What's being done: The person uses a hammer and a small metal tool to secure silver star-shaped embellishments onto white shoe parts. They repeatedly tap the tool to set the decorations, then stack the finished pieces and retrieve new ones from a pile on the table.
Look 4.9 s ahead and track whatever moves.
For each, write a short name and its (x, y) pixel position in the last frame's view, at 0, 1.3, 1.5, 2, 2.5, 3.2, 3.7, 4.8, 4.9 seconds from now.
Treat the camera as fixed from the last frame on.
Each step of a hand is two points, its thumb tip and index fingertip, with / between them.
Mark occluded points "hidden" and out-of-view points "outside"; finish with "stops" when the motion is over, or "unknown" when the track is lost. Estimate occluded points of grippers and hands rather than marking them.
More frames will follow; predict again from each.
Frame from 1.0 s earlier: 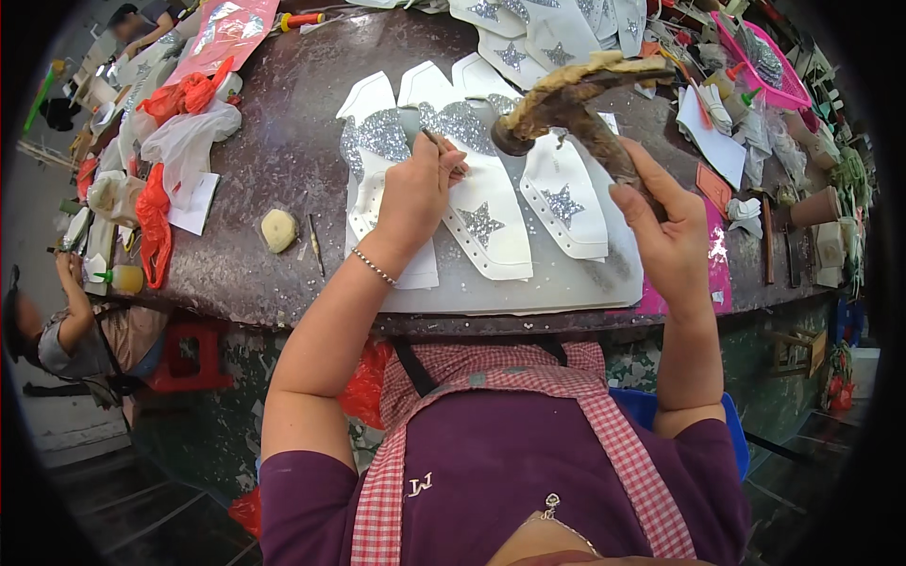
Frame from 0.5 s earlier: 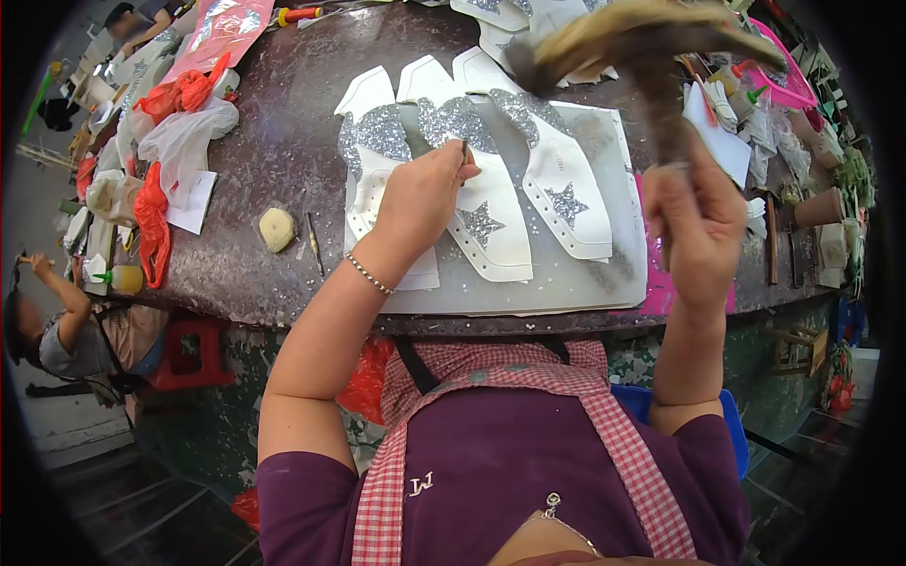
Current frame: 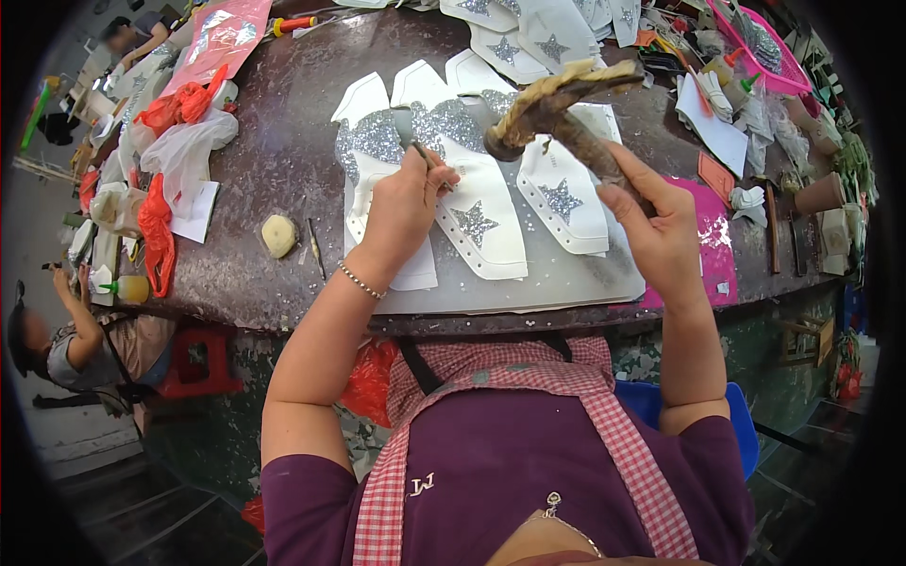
wooden-handled claw hammer: (578, 132) (634, 152) (611, 178) (718, 109) (655, 140) (662, 131) (751, 118) (690, 249) (690, 249)
small metal punch: (423, 154) (508, 123) (518, 117) (536, 128) (523, 135) (513, 134) (546, 144) hidden hidden
white shoe piece with silver glitter star: (369, 156) (369, 156) (369, 156) (369, 156) (369, 156) (369, 156) (369, 156) (277, 149) (249, 146)
left hand: (442, 166)/(438, 170) (523, 137)/(515, 143) (532, 128)/(522, 131) (540, 143)/(529, 142) (536, 143)/(518, 146) (527, 146)/(518, 146) (548, 165)/(533, 158) (265, 133)/(252, 109) (235, 145)/(220, 116)
right hand: (603, 190)/(603, 142) (650, 206)/(652, 172) (631, 224)/(633, 194) (705, 166)/(704, 126) (668, 188)/(671, 151) (671, 185)/(675, 141) (707, 169)/(716, 126) (540, 130)/(528, 125) (539, 126)/(528, 123)

